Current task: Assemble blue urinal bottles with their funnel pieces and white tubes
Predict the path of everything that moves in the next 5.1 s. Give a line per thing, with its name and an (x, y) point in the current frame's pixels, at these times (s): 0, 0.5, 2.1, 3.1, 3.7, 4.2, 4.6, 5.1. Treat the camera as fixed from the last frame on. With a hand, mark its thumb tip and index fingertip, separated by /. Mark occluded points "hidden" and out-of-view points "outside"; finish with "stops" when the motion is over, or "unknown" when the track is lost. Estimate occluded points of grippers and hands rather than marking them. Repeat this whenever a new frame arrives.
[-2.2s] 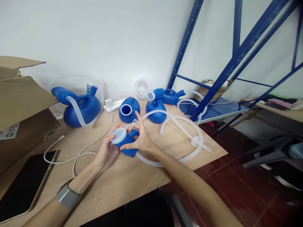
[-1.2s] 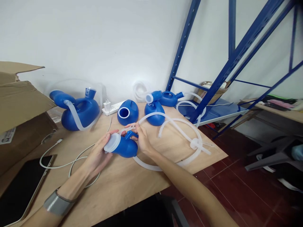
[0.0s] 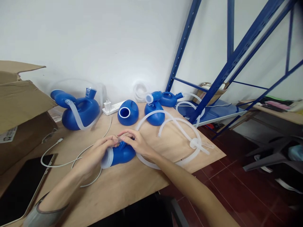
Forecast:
blue funnel piece with white lid: (120, 154) (120, 155) hidden (112, 133) (111, 134) (113, 135) (111, 133) (115, 135)
white corrugated tube: (156, 166) (156, 166) (156, 166) (156, 166) (153, 170) (143, 175) (143, 173) (144, 172)
right hand: (119, 137)/(118, 137) (117, 143)/(116, 139) (171, 128)/(167, 119) (151, 135)/(147, 132) (165, 129)/(155, 125) (137, 129)/(134, 127) (140, 130)/(139, 130) (138, 133)/(135, 128)

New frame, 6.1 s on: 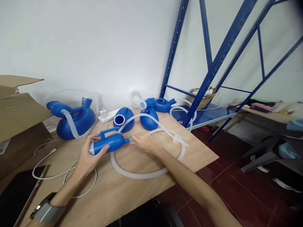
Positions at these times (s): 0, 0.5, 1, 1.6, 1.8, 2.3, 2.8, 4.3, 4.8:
blue funnel piece with white lid: (110, 143) (111, 143) (113, 147) (106, 139) (109, 139) (112, 140) (113, 139) (115, 141) (116, 139)
white corrugated tube: (138, 177) (138, 173) (136, 172) (132, 177) (134, 184) (135, 183) stops
left hand: (109, 144)/(100, 137) (111, 144)/(101, 137) (113, 146)/(101, 140) (106, 137)/(97, 135) (106, 136)/(98, 134) (111, 139)/(102, 136) (113, 143)/(104, 136) (118, 145)/(107, 137) (117, 144)/(110, 139)
right hand: (129, 144)/(133, 141) (130, 141)/(130, 138) (127, 150)/(129, 144) (134, 132)/(132, 132) (132, 131)/(129, 131) (132, 132)/(131, 134) (132, 132)/(130, 131) (130, 137)/(134, 125) (130, 136)/(134, 122)

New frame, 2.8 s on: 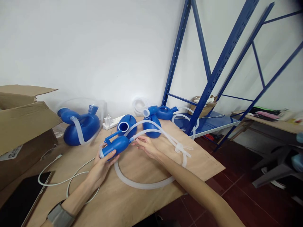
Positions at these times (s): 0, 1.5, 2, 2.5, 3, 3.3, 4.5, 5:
blue funnel piece with white lid: (117, 146) (117, 148) (119, 147) (120, 147) (118, 149) (114, 147) (135, 144) (135, 144)
white corrugated tube: (143, 186) (144, 186) (145, 186) (145, 186) (148, 186) (146, 187) (134, 206) (154, 198)
left hand: (116, 150)/(108, 142) (121, 152)/(111, 144) (121, 151)/(113, 146) (123, 152)/(113, 145) (121, 151)/(115, 147) (116, 148)/(110, 144) (110, 148)/(109, 144) (112, 154)/(115, 149)
right hand: (135, 140)/(133, 139) (133, 144)/(137, 133) (133, 143)/(137, 129) (134, 141)/(138, 129) (133, 142)/(138, 130) (140, 139)/(139, 134) (190, 116)/(190, 119) (202, 70)/(193, 70)

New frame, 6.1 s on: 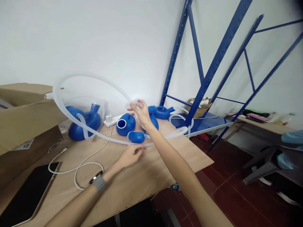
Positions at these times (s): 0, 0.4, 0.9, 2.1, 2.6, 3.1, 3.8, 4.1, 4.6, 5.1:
white corrugated tube: (99, 135) (68, 148) (64, 160) (66, 170) (59, 163) (52, 159) (52, 156) (53, 151) (53, 150) (55, 148)
blue urinal bottle: (126, 125) (126, 125) (126, 124) (125, 134) (127, 135) (127, 136) stops
left hand: (142, 148)/(147, 151) (122, 119)/(118, 111) (118, 125)/(112, 122) (117, 126)/(116, 122) (117, 129)/(116, 122) (114, 132)/(118, 124) (115, 131)/(114, 129) (116, 131)/(115, 129) (117, 128)/(115, 127) (116, 126)/(114, 127)
right hand: (130, 102)/(136, 102) (121, 120)/(123, 115) (124, 129)/(122, 122) (124, 128)/(125, 123) (125, 120)/(127, 126) (118, 123)/(123, 127) (118, 127)/(123, 128) (117, 129)/(122, 128) stops

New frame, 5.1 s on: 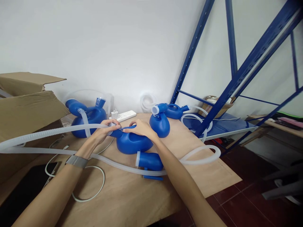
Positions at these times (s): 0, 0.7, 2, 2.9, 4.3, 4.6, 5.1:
blue funnel piece with white lid: (150, 161) (150, 161) (150, 161) (150, 161) (118, 149) (119, 150) (92, 107)
white corrugated tube: (47, 151) (50, 151) (56, 146) (74, 122) (117, 126) (121, 128) (131, 119)
blue urinal bottle: (133, 140) (133, 141) (134, 140) (145, 124) (147, 105) (147, 107) (151, 116)
left hand: (121, 125)/(118, 126) (119, 121)/(118, 126) (121, 123)/(113, 121) (130, 125)/(125, 116) (113, 154)/(122, 140) (112, 155)/(121, 143) (81, 102)/(75, 98)
right hand: (122, 130)/(129, 128) (122, 131)/(129, 129) (123, 127)/(130, 126) (146, 108)/(147, 108) (162, 97)/(161, 93) (158, 102)/(160, 93) (154, 105)/(154, 96)

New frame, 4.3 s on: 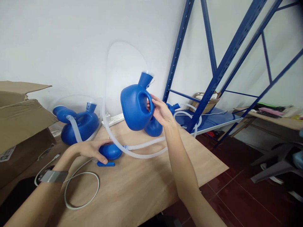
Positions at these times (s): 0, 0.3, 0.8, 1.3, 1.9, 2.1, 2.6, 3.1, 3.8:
blue funnel piece with white lid: (110, 152) (111, 153) (77, 114) (97, 108) (109, 112) (109, 111) (110, 111) (108, 116) (104, 117)
white corrugated tube: (108, 129) (113, 132) (121, 122) (96, 76) (105, 72) (105, 71) (108, 84) (116, 95) (109, 95)
blue urinal bottle: (137, 107) (137, 109) (141, 117) (137, 122) (131, 130) (132, 128) (128, 136) (129, 143) (125, 147)
left hand: (106, 158)/(115, 143) (105, 159)/(114, 146) (67, 110)/(61, 106) (104, 118)/(75, 106) (113, 124)/(105, 121) (113, 126)/(101, 119) (113, 122)/(112, 121) (112, 122)/(109, 111) (109, 125)/(103, 121)
right hand: (150, 98)/(149, 94) (146, 103)/(148, 94) (143, 106)/(143, 97) unknown

